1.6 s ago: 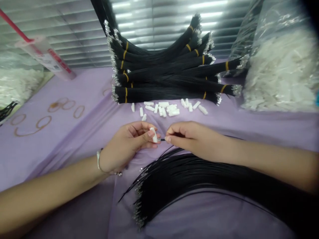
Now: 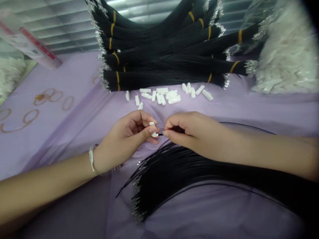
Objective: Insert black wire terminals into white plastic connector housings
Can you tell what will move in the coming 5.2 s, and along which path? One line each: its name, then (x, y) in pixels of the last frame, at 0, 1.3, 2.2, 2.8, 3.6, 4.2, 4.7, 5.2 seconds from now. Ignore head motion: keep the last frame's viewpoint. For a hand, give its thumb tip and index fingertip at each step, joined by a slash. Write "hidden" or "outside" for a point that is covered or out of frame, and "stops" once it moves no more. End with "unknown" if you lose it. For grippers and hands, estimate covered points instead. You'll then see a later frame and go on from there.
black wire with metal terminal: (161, 135) (176, 133) (187, 138) (177, 135) (166, 132) (167, 134) (166, 134) (166, 137)
black wire with metal terminal: hidden hidden hidden (175, 152) (181, 118) (181, 121) (181, 122) (178, 125)
left hand: (161, 128)/(156, 127) (159, 124)/(157, 124) (157, 124)/(155, 124) (158, 123)/(156, 125) (156, 125)/(160, 124) (160, 128)/(161, 126) (160, 129)/(161, 126) (161, 132)/(162, 130)
right hand: (168, 133)/(174, 141) (167, 136)/(166, 138) (158, 175)/(160, 183) (154, 154)/(159, 161) (167, 120)/(172, 127) (167, 123)/(171, 130) (168, 125)/(174, 131) (164, 127)/(169, 133)

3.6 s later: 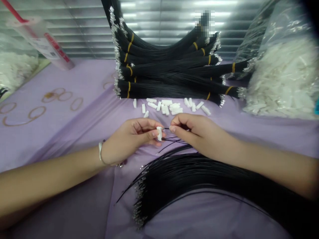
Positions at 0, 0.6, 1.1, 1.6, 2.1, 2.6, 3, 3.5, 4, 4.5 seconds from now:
white plastic connector housing: (159, 133) (160, 136) (160, 136) (161, 139) (160, 135) (158, 135) (158, 134) (159, 135) (158, 131) (158, 126)
black wire with metal terminal: (170, 139) (170, 141) (170, 142) (169, 144) (194, 141) hidden hidden hidden hidden hidden
black wire with metal terminal: (184, 129) (184, 131) (184, 132) (181, 135) (202, 141) (166, 129) hidden hidden hidden hidden
black wire with metal terminal: hidden hidden hidden hidden hidden (170, 137) (165, 131) (164, 131) (185, 129) hidden
left hand: (162, 133)/(165, 132) (165, 135)/(165, 134) (165, 136)/(165, 134) (166, 139)/(166, 138) (164, 134)/(164, 132) (162, 134)/(163, 131) (162, 134)/(163, 131) (163, 135)/(167, 127) (164, 136)/(162, 130) (161, 127)/(158, 127)
right hand: (172, 129)/(175, 135) (171, 132)/(175, 138) (173, 134)/(177, 140) (168, 135)/(173, 141) (157, 183)/(157, 181) (173, 142)/(176, 145) (170, 133)/(175, 135) (168, 131)/(172, 135) (174, 135)/(170, 132) (158, 165)/(160, 168)

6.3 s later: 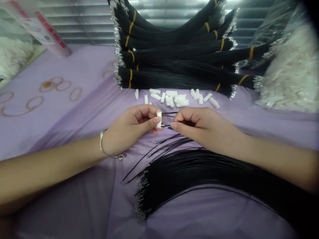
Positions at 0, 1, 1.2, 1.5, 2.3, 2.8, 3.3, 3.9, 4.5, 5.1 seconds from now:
right hand: (172, 125)/(181, 133) (170, 126)/(178, 133) (170, 126)/(176, 133) (169, 125)/(175, 134) (167, 126)/(170, 134) (172, 134)/(169, 129) (173, 130)/(172, 132) (175, 132)/(176, 134) (171, 130)/(174, 134) (170, 130)/(170, 132)

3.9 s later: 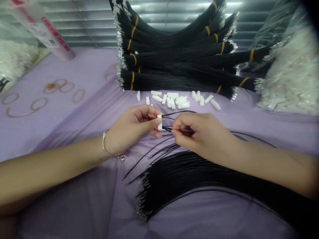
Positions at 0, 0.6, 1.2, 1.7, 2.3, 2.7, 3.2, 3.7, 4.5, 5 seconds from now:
black wire with metal terminal: hidden hidden hidden hidden (177, 142) (185, 137) (168, 122) (168, 119) (169, 117) hidden
black wire with metal terminal: hidden hidden hidden hidden hidden hidden hidden hidden (170, 142) (171, 123)
left hand: (165, 123)/(162, 118) (165, 122)/(163, 120) (166, 121)/(163, 119) (165, 119)/(161, 116) (165, 119)/(161, 116) (165, 119)/(162, 117) (165, 121)/(162, 118) (166, 123)/(164, 122) (163, 119)/(161, 117) (167, 127)/(167, 125)
right hand: (177, 134)/(177, 136) (172, 132)/(175, 136) (172, 131)/(172, 133) (162, 158)/(163, 159) (168, 145)/(168, 150) (169, 141)/(171, 144) (174, 125)/(175, 132) (175, 123)/(178, 128) (177, 141)/(177, 142) (178, 126)/(179, 127)

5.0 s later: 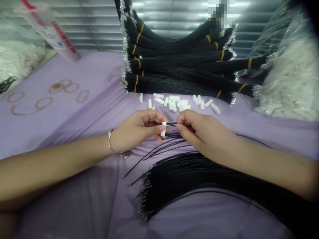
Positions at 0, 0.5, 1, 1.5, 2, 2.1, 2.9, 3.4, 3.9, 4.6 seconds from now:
white plastic connector housing: (163, 129) (164, 130) (162, 122) (162, 123) (162, 122) (161, 122) (162, 122) (162, 124) stops
black wire with metal terminal: hidden hidden (163, 142) (163, 142) (164, 138) (162, 138) (167, 132) (170, 120) stops
left hand: (168, 129)/(169, 127) (170, 130)/(169, 128) (166, 122)/(165, 119) (167, 122)/(165, 120) (167, 123)/(167, 121) (167, 123)/(167, 122) (167, 122)/(167, 120) (167, 124)/(166, 122) stops
right hand: (179, 128)/(180, 129) (176, 129)/(178, 131) (170, 139)/(169, 137) (172, 137)/(168, 138) (173, 135)/(168, 138) (172, 134)/(168, 138) (174, 129)/(171, 134) (176, 121)/(178, 123) (175, 119)/(177, 123) (173, 122)/(175, 125)

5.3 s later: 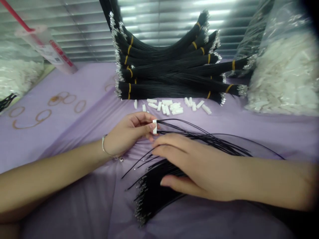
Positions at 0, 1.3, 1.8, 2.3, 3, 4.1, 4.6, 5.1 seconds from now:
right hand: (164, 175)/(154, 150) (165, 197)/(148, 149) unknown

